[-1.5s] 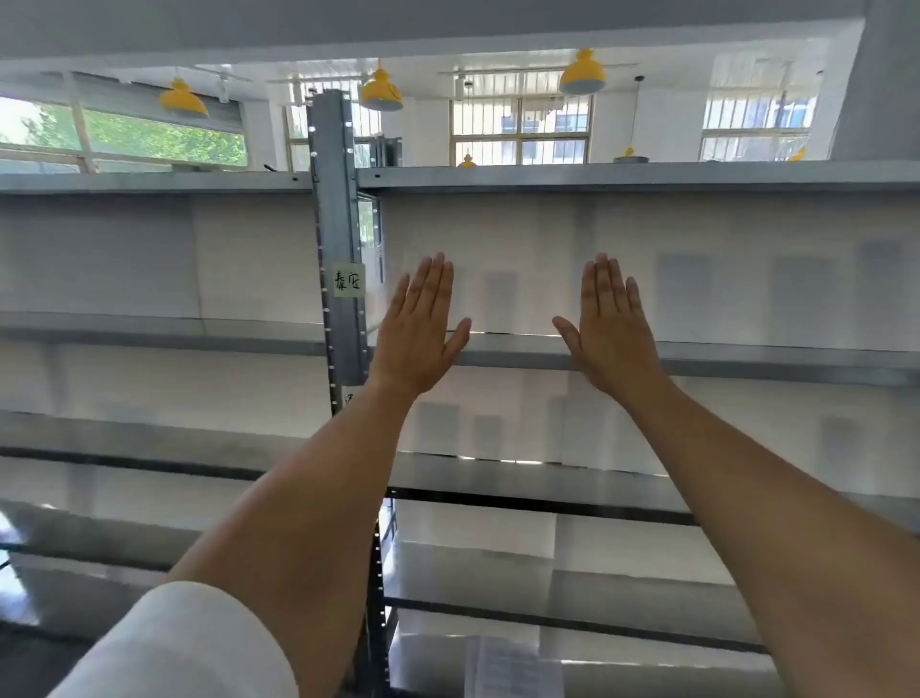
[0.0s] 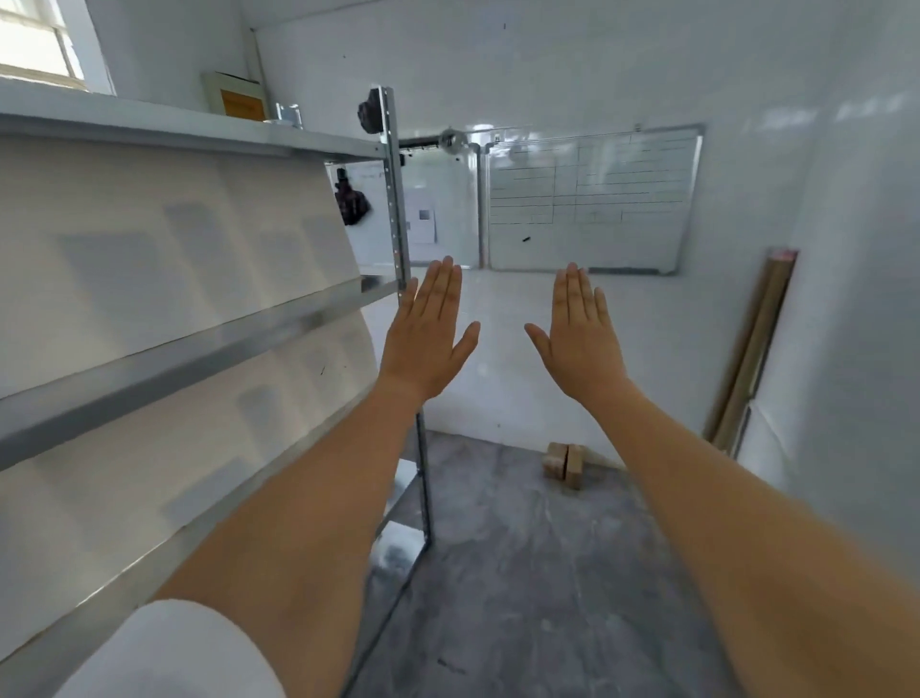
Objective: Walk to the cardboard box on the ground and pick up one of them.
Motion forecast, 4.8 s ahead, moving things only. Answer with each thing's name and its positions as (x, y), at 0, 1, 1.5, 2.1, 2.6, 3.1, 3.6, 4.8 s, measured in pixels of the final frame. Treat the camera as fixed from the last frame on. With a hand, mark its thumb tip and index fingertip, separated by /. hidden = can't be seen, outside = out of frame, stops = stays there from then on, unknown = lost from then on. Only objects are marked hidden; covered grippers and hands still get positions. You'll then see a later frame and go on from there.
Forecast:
left hand: (474, 322)/(450, 270) (500, 415)/(492, 379) (545, 396)/(535, 366) (547, 374)/(537, 355) (550, 364)/(544, 347) (574, 346)/(568, 332) (578, 338)/(569, 331) (572, 357)/(562, 356)
right hand: (531, 321)/(569, 270) (550, 423)/(579, 393) (592, 409)/(615, 384) (590, 387)/(608, 366) (592, 376)/(610, 361) (604, 359)/(614, 344) (601, 353)/(612, 343) (593, 370)/(602, 368)

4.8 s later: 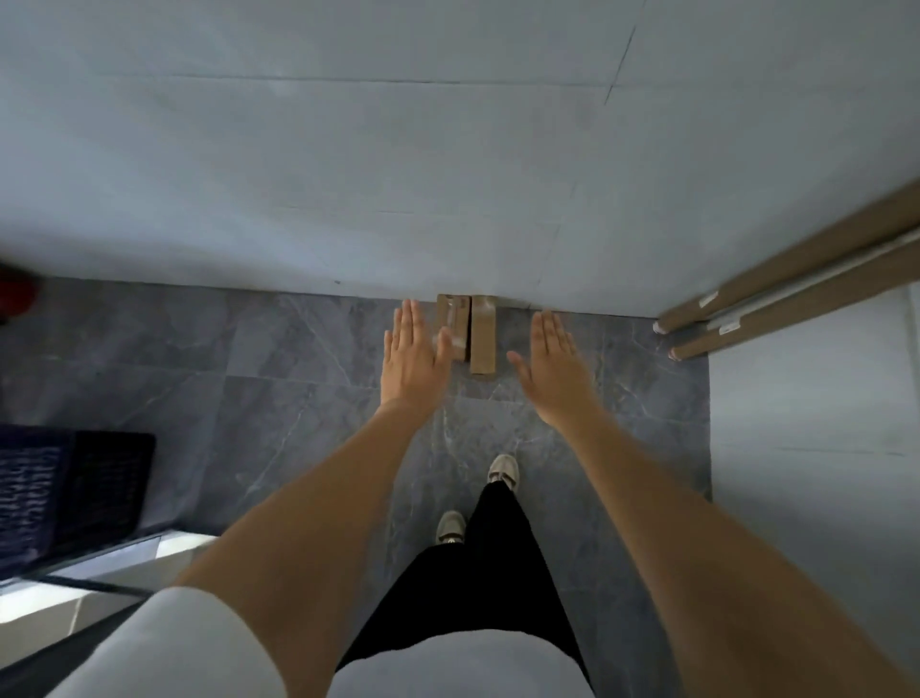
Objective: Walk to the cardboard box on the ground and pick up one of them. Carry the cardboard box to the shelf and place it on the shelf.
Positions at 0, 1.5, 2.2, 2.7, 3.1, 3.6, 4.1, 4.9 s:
long brown cardboard box with green note: (483, 335) (483, 335) (489, 341) (487, 264) (446, 251) hidden hidden hidden
left hand: (443, 331)/(412, 302) (474, 326)/(466, 317) (470, 323)/(469, 314) (458, 237)/(455, 219) (385, 212)/(386, 174) unknown
right hand: (515, 351)/(543, 313) (483, 321)/(500, 316) (487, 312)/(493, 315) (498, 218)/(508, 209) (463, 181)/(482, 154) unknown

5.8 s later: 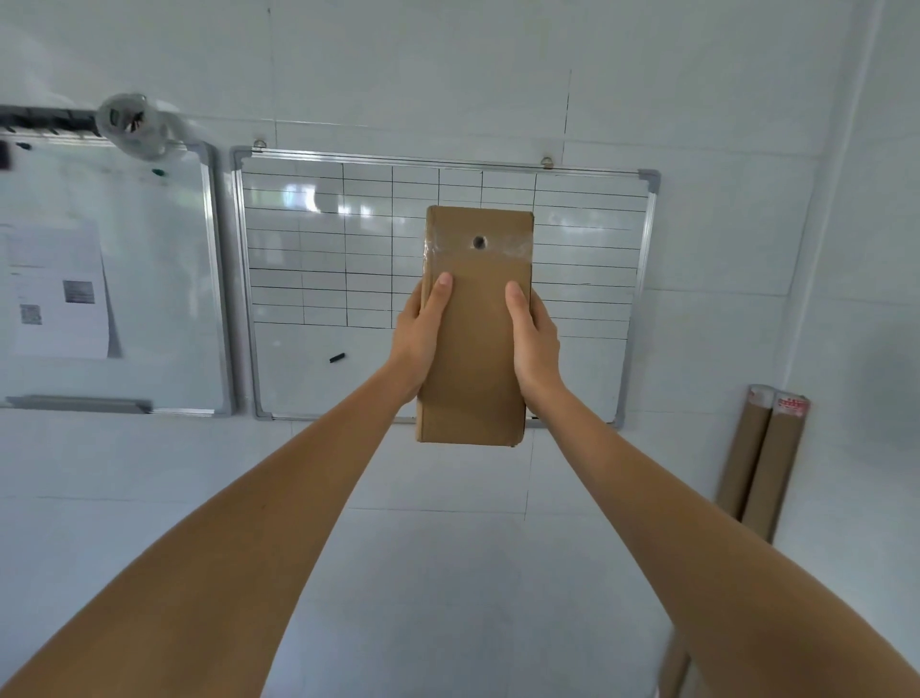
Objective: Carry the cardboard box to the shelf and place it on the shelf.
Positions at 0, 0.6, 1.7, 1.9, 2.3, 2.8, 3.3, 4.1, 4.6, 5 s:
long brown cardboard box with green note: (476, 327) (471, 330) (476, 335) (472, 335) (470, 352) (462, 388) (452, 361) (442, 388) (437, 358) (459, 354)
left hand: (446, 274)/(445, 282) (481, 287)/(427, 284) (426, 294)/(436, 301) (455, 288)/(441, 300) (450, 307)/(454, 316) (443, 345)/(455, 381) (373, 343)/(382, 366) (369, 354)/(365, 375) (428, 354)/(396, 355) (441, 358)/(424, 341)
right hand: (511, 285)/(512, 286) (509, 294)/(531, 285) (492, 283)/(527, 271) (489, 285)/(514, 267) (496, 312)/(491, 329) (511, 309)/(508, 327) (522, 339)/(520, 358) (497, 371)/(512, 377) (467, 383)/(488, 408) (493, 337)/(504, 328)

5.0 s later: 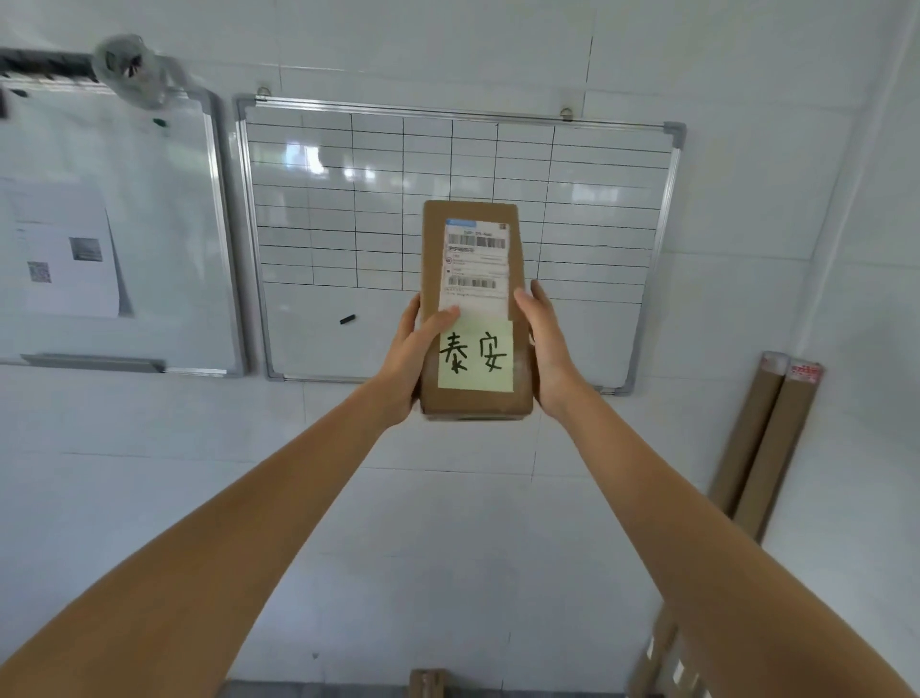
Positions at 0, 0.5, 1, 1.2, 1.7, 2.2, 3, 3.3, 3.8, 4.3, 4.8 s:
long brown cardboard box with green note: (476, 311) (474, 319) (451, 325) (449, 325) (427, 321) (352, 332) outside hidden hidden hidden hidden
left hand: (458, 315)/(440, 298) (425, 273)/(459, 274) (402, 282)/(421, 269) (402, 282)/(421, 274) (396, 285)/(402, 275) (324, 301)/(312, 291) unknown
right hand: (512, 293)/(522, 286) (510, 275)/(498, 280) (488, 289)/(478, 280) (484, 284)/(467, 282) (459, 289)/(441, 285) (381, 299)/(359, 295) outside unknown

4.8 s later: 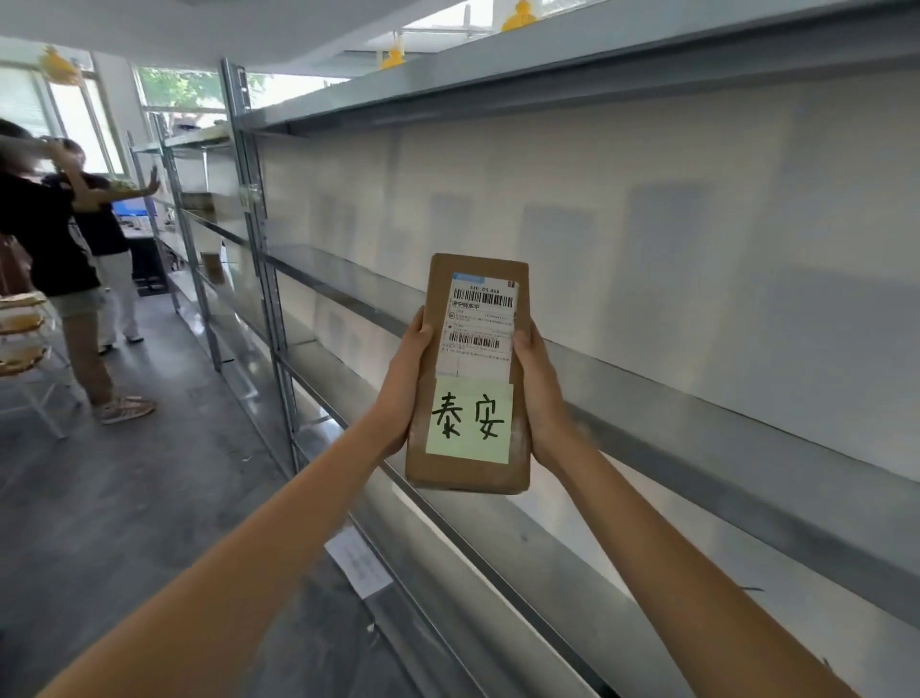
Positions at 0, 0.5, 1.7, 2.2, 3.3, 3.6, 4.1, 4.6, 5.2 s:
long brown cardboard box with green note: (473, 374) (366, 332) (306, 287) (261, 275) (261, 242) (253, 249) (232, 261) (245, 250) (267, 234)
left hand: (434, 329)/(457, 327) (326, 295)/(347, 289) (275, 259)/(283, 251) (234, 251)/(246, 246) (247, 225)/(262, 223) (251, 235)/(269, 235) (239, 250)/(257, 246) (247, 235)/(268, 235) (255, 234)/(275, 239)
right hand: (510, 331)/(502, 318) (392, 299)/(390, 290) (319, 264)/(318, 262) (272, 254)/(274, 252) (279, 229)/(283, 224) (270, 238)/(281, 236) (247, 251)/(259, 248) (262, 239)/(281, 237) (288, 221)/(316, 234)

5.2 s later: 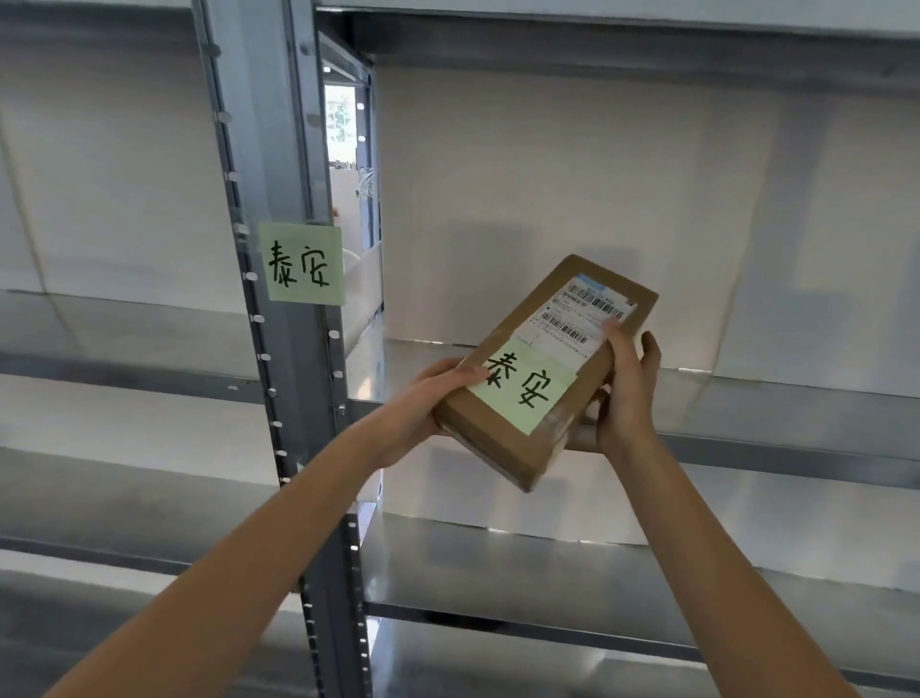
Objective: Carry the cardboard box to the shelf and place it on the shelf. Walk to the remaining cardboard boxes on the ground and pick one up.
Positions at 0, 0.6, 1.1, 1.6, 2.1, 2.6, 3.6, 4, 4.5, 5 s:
long brown cardboard box with green note: (546, 368) (546, 358) (521, 357) (518, 354) (512, 360) hidden hidden hidden hidden hidden
left hand: (485, 375)/(490, 366) (458, 327)/(453, 324) (445, 326)/(456, 323) (441, 306)/(426, 284) (794, 444)/(790, 362) outside outside outside outside outside
right hand: (605, 318)/(634, 330) (631, 330)/(634, 345) (608, 331)/(634, 337) (604, 320)/(642, 323) (860, 462)/outside unknown

